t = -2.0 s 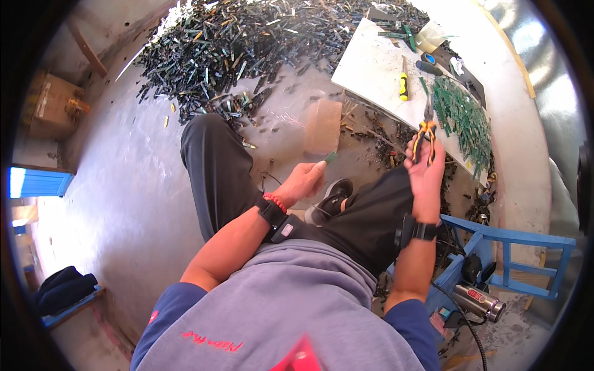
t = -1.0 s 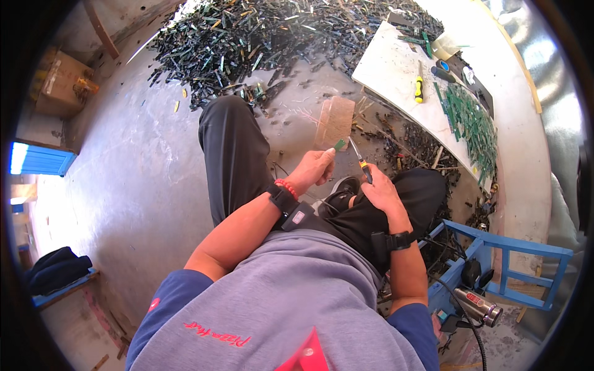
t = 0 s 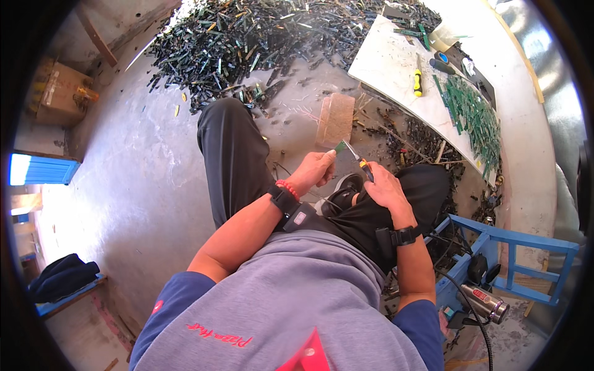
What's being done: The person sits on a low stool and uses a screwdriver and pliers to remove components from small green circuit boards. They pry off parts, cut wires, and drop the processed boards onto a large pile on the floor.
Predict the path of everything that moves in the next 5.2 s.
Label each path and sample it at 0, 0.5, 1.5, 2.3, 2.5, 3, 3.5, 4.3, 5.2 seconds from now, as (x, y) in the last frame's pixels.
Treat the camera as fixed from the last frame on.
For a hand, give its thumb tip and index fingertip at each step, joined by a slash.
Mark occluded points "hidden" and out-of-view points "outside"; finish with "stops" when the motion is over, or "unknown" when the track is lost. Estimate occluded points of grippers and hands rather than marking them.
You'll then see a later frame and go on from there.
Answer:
green circuit board strip: (338, 148) (338, 149) (340, 147) (351, 159) (353, 159) (358, 157) (356, 156) (355, 159) (354, 151)
orange-handled needle-nose pliers: (363, 164) (365, 164) (370, 159) (384, 146) (387, 147) (395, 146) (391, 146) (389, 147) (361, 189)
left hand: (334, 151)/(331, 173) (334, 151)/(331, 173) (334, 150)/(331, 172) (337, 151)/(338, 175) (336, 154)/(335, 176) (339, 154)/(337, 172) (338, 155)/(334, 175) (341, 161)/(336, 179) (339, 154)/(335, 172)
right hand: (369, 182)/(370, 166) (371, 181)/(372, 165) (367, 172)/(364, 170) (367, 154)/(368, 149) (370, 154)/(371, 148) (378, 151)/(378, 146) (375, 150)/(376, 145) (373, 151)/(374, 149) (364, 199)/(350, 198)

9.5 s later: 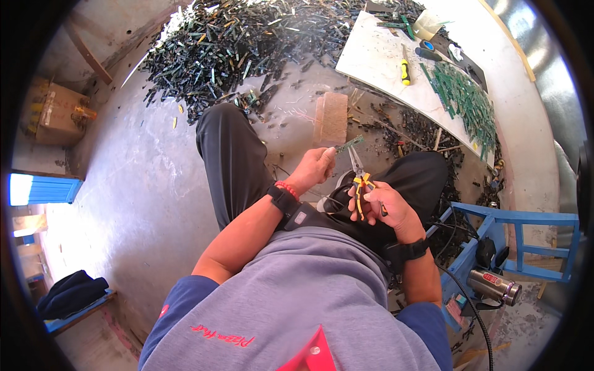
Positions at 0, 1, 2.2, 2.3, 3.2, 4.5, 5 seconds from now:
green circuit board strip: (347, 145) (353, 144) (371, 82) (369, 86) (365, 78) (360, 74) (361, 73)
orange-handled needle-nose pliers: (362, 180) (389, 162) (434, 91) stops
pale green toothbrush: (440, 24) (440, 24) (440, 24) (440, 24) (443, 35) (414, 51) (397, 89)
left hand: (334, 148)/(331, 167) (334, 149)/(334, 168) (350, 84)/(352, 103) (348, 88)/(350, 105) (346, 83)/(346, 101) (343, 78)/(344, 94) (345, 78)/(345, 95)
right hand: (369, 197)/(353, 194) (389, 175)/(379, 170) (453, 69)/(460, 73) (461, 49)/(468, 55) (449, 51)/(445, 54) (430, 76)/(424, 80) (407, 109)/(405, 112)

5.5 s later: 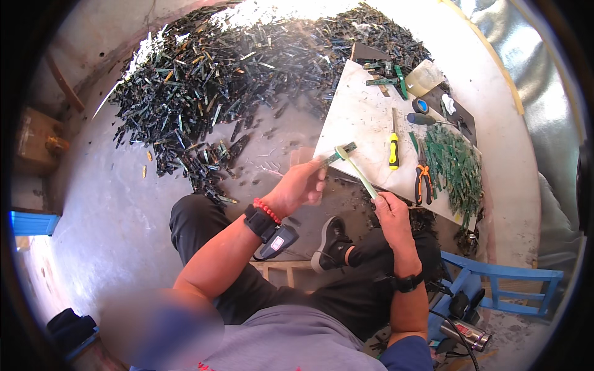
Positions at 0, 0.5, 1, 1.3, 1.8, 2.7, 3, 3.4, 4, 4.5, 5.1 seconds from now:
pale green toothbrush: (359, 174) (363, 172) (366, 171) (374, 169) (372, 170) (371, 171) (371, 171) (363, 177) (371, 170) (385, 165) (373, 174)
left hand: (318, 158)/(321, 178) (318, 160)/(320, 177) (321, 161)/(321, 178) (322, 164)/(320, 182) (320, 164)/(319, 182) (317, 162)/(317, 180) (316, 161)/(316, 179) (311, 159)/(312, 175) (313, 158)/(312, 173) (316, 162)/(314, 178) (324, 169)/(321, 183)
right hand: (376, 200)/(373, 202) (380, 198)/(374, 202) (385, 195)/(380, 199) (391, 195)/(383, 200) (385, 198)/(378, 203) (393, 196)/(389, 199) (386, 198)/(380, 203) (382, 201)/(375, 207) (388, 198)/(380, 200) (397, 192)/(388, 196) (391, 198)/(385, 204)

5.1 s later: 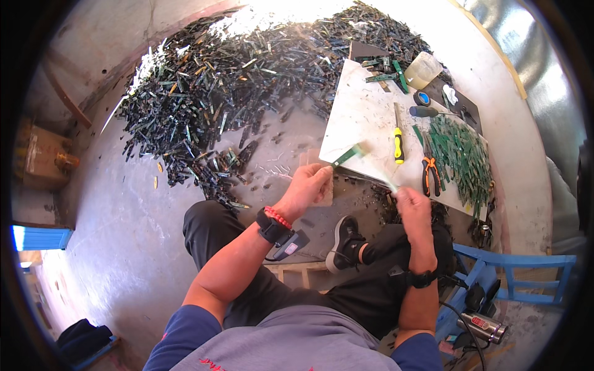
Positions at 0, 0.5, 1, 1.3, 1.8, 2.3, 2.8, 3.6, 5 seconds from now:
green circuit board strip: (345, 157) (344, 156) (359, 169) (355, 163) (357, 193) (331, 150) (331, 151) (336, 153) (340, 153)
pale green toothbrush: (380, 170) (380, 169) (371, 147) (355, 140) (344, 163) (363, 164) (358, 174) (386, 162) (385, 165)
left hand: (331, 168)/(329, 182) (330, 169)/(328, 184) (344, 176)/(342, 196) (359, 205)/(351, 225) (343, 180)/(339, 203) (309, 149)/(314, 165) (310, 150)/(315, 164) (314, 153)/(318, 170) (320, 157)/(325, 169)
right hand: (400, 193)/(394, 199) (396, 190)/(394, 197) (367, 180)/(367, 179) (359, 175)/(359, 173) (365, 188)/(363, 189) (380, 189)/(375, 192) (378, 197)/(374, 204) (392, 193)/(384, 202) (399, 190)/(390, 199)

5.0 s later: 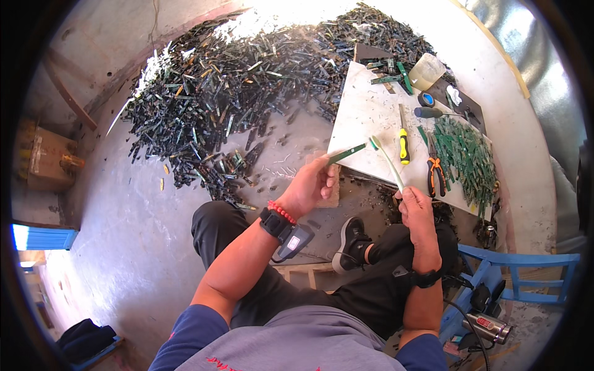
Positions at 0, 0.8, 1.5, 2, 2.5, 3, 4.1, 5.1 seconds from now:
pale green toothbrush: (391, 165) (380, 172) (392, 166) (401, 166) (381, 171) (381, 165) (441, 71) (441, 71)
left hand: (326, 157)/(332, 170) (333, 157)/(336, 180) (336, 160)/(338, 180) (335, 161)/(335, 183) (331, 161)/(332, 182) (329, 160)/(330, 181) (317, 162)/(319, 184) (299, 202)/(299, 219)
right hand: (404, 190)/(396, 198) (400, 195)/(392, 204) (404, 190)/(396, 199) (412, 187)/(403, 193) (404, 188)/(397, 195) (402, 187)/(393, 193) (445, 105)/(439, 113) (481, 185)/(473, 186)

